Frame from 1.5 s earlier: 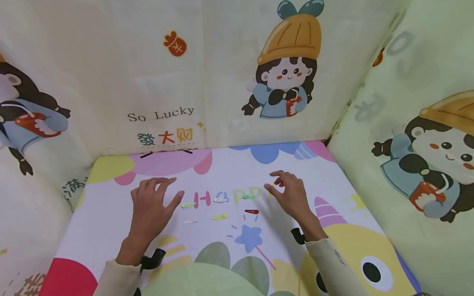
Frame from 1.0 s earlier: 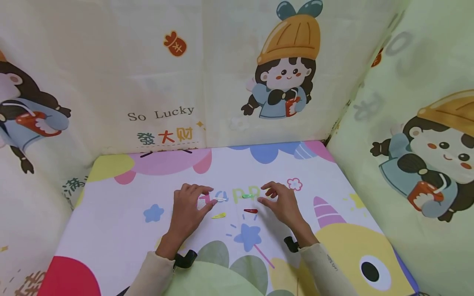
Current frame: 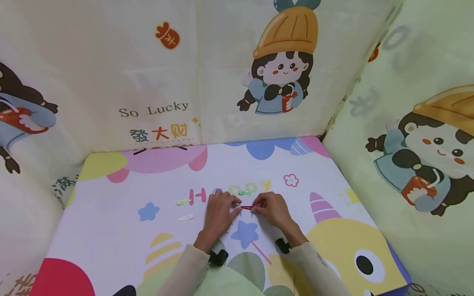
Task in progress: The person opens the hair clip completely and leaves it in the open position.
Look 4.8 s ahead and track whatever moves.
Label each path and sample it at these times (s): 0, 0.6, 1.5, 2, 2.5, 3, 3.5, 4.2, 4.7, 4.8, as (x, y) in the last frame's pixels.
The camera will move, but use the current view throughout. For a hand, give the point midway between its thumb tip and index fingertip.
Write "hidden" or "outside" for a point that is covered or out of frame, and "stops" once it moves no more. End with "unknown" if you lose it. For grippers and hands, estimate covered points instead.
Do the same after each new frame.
red snap hair clip: (247, 207) (247, 206) (243, 198) (242, 199) (242, 199) (244, 202) (246, 204) stops
right hand: (253, 210) (253, 209) (247, 201) (247, 201) (247, 200) (248, 203) (247, 206) stops

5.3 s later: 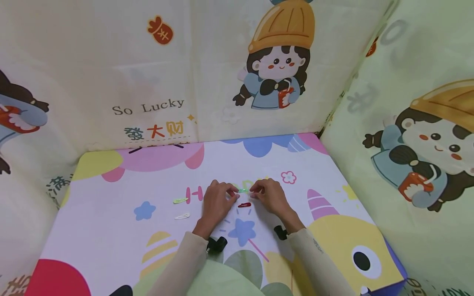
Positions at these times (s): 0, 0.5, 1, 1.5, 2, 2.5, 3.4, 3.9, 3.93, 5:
left hand: (238, 195) (237, 191) (237, 192) (237, 191) (235, 188) (236, 187) (236, 184) (237, 186) (237, 186) (238, 190)
right hand: (250, 195) (248, 191) (246, 192) (246, 191) (245, 187) (244, 186) (243, 184) (243, 185) stops

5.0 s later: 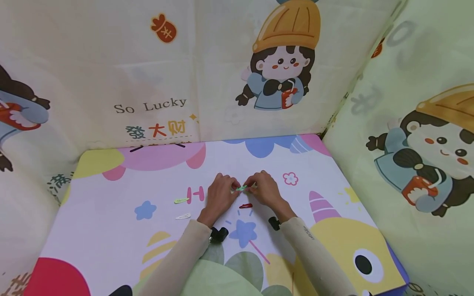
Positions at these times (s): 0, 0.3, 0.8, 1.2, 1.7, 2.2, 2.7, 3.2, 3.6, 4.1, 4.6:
left hand: (239, 191) (240, 192) (240, 192) (235, 187) (218, 185) (208, 192) stops
right hand: (245, 189) (245, 191) (245, 191) (242, 187) (229, 186) (219, 191) (216, 196) (216, 195) (217, 193) stops

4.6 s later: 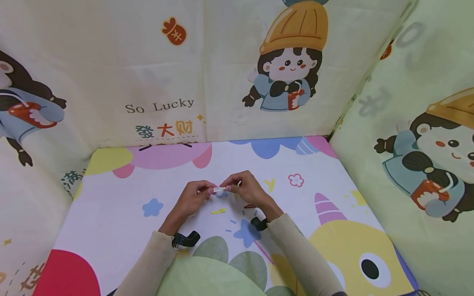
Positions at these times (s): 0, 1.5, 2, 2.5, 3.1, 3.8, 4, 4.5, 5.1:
left hand: (214, 191) (216, 188) (215, 190) (213, 193) (214, 195) (213, 196) (213, 196) (212, 196) (210, 206)
right hand: (222, 190) (225, 185) (221, 189) (219, 192) (220, 193) (220, 194) (221, 194) (223, 194) (222, 202)

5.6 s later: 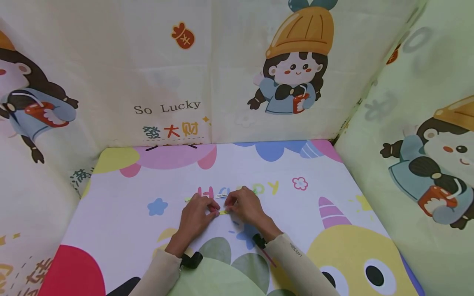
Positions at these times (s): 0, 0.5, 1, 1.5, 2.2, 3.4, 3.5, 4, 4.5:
yellow snap hair clip: (223, 212) (223, 212) (223, 210) (223, 204) (222, 198) stops
left hand: (216, 213) (217, 214) (217, 213) (216, 207) (216, 201) stops
right hand: (225, 209) (225, 213) (226, 211) (226, 205) (226, 199) (227, 196) stops

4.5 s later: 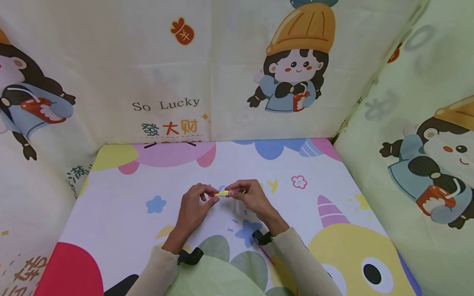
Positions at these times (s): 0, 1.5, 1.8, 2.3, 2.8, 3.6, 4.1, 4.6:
yellow snap hair clip: (222, 194) (222, 203) (223, 205) (223, 206) (222, 206) hidden hidden hidden
left hand: (217, 197) (216, 206) (217, 208) (216, 209) (215, 208) (192, 201) (183, 208) (181, 214)
right hand: (226, 192) (224, 206) (225, 208) (225, 209) (224, 209) (212, 204) (203, 206) (197, 212)

